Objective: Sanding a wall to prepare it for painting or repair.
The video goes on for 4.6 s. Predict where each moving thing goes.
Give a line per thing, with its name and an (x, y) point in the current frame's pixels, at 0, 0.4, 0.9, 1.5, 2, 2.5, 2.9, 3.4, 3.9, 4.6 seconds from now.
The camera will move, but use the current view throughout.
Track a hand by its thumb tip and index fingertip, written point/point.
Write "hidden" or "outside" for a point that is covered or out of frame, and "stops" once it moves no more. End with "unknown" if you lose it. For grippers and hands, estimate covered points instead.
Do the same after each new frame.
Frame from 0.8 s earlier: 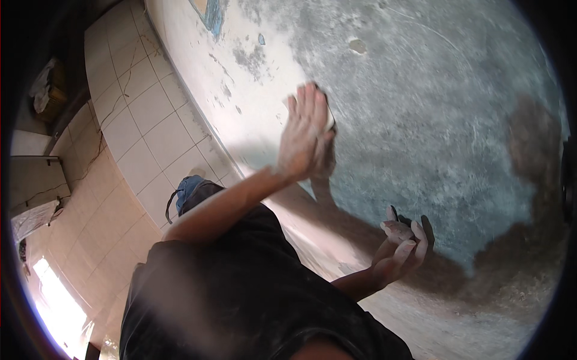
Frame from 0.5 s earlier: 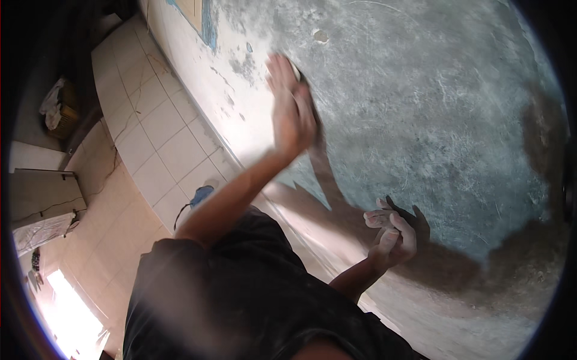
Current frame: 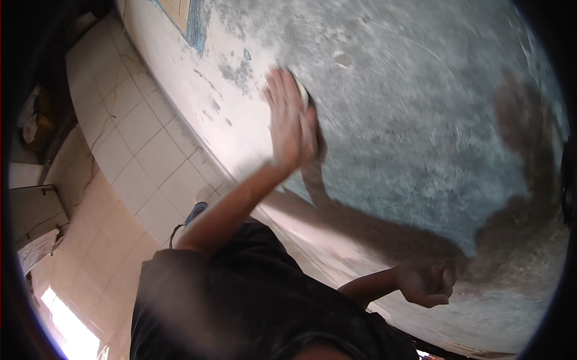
white sandpaper sheet: (289, 92) (288, 90) (306, 134) (292, 79) (289, 88) (297, 126) (302, 134) (306, 134) (307, 91) (311, 141)
small folded sandpaper piece: (420, 239) (445, 247) (445, 248) (446, 252) (446, 249) (444, 246) stops
left hand: (312, 111)/(288, 76) (315, 115)/(291, 79) (322, 142)/(311, 111) (314, 105)/(296, 70) (319, 116)/(296, 81) (314, 133)/(298, 100) (315, 139)/(304, 107) (323, 142)/(309, 109) (332, 119)/(313, 80) (337, 164)/(321, 118)
right hand: (440, 290)/(444, 263) (461, 262)/(440, 248) (461, 268)/(441, 251) (462, 267)/(443, 249) (462, 262)/(443, 249) (464, 260)/(443, 244) (464, 259)/(443, 244) stops

